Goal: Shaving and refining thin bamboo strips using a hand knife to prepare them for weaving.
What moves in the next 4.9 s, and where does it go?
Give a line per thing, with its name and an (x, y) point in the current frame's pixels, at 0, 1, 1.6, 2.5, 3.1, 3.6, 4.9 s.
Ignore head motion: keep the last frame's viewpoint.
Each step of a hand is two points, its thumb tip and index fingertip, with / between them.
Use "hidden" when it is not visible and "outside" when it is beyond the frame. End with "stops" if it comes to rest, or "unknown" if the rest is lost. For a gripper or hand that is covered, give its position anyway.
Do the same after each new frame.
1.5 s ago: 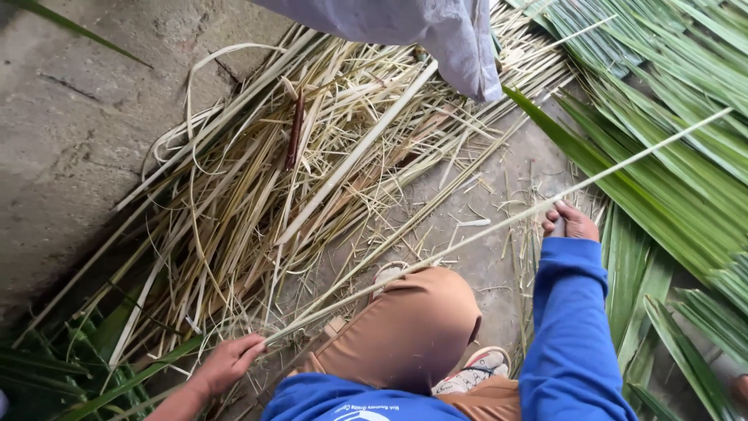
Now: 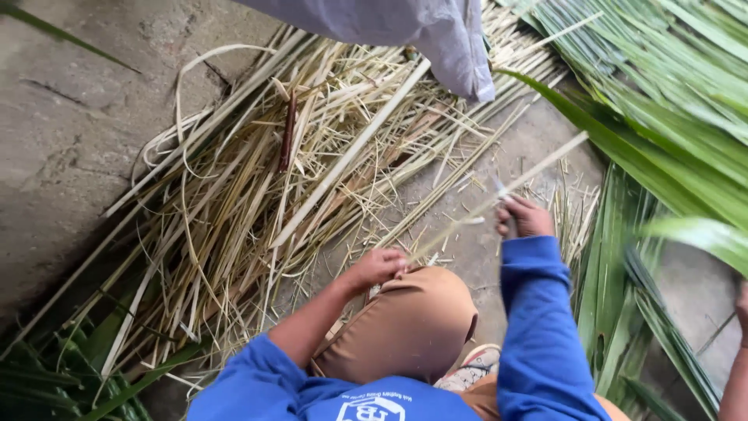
small hand knife: (504, 201) (739, 197) (587, 197) (745, 252) (524, 209) (540, 208) (530, 230)
long thin bamboo strip: (479, 212) (484, 184) (472, 209) (528, 253) (543, 120) (478, 182) hidden
left hand: (407, 262)/(411, 265) (405, 251)/(408, 240) (446, 233)/(446, 234) (353, 271)/(353, 274) (480, 186)/(487, 188) (426, 196)/(423, 198) (369, 269)/(367, 262)
right hand: (507, 199)/(511, 193) (729, 184)/(726, 176) (578, 208)/(581, 189) (723, 247)/(723, 255) (508, 216)/(515, 225) (532, 214)/(537, 219) (519, 238)/(537, 223)

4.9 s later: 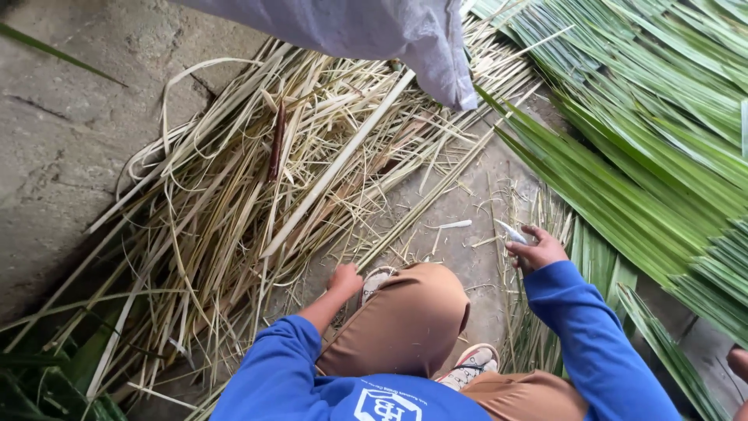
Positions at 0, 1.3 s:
small hand knife: (515, 235) (537, 222)
left hand: (359, 277)/(356, 270) (546, 276)/(545, 263)
right hand: (506, 244)/(522, 229) (508, 225)/(536, 215)

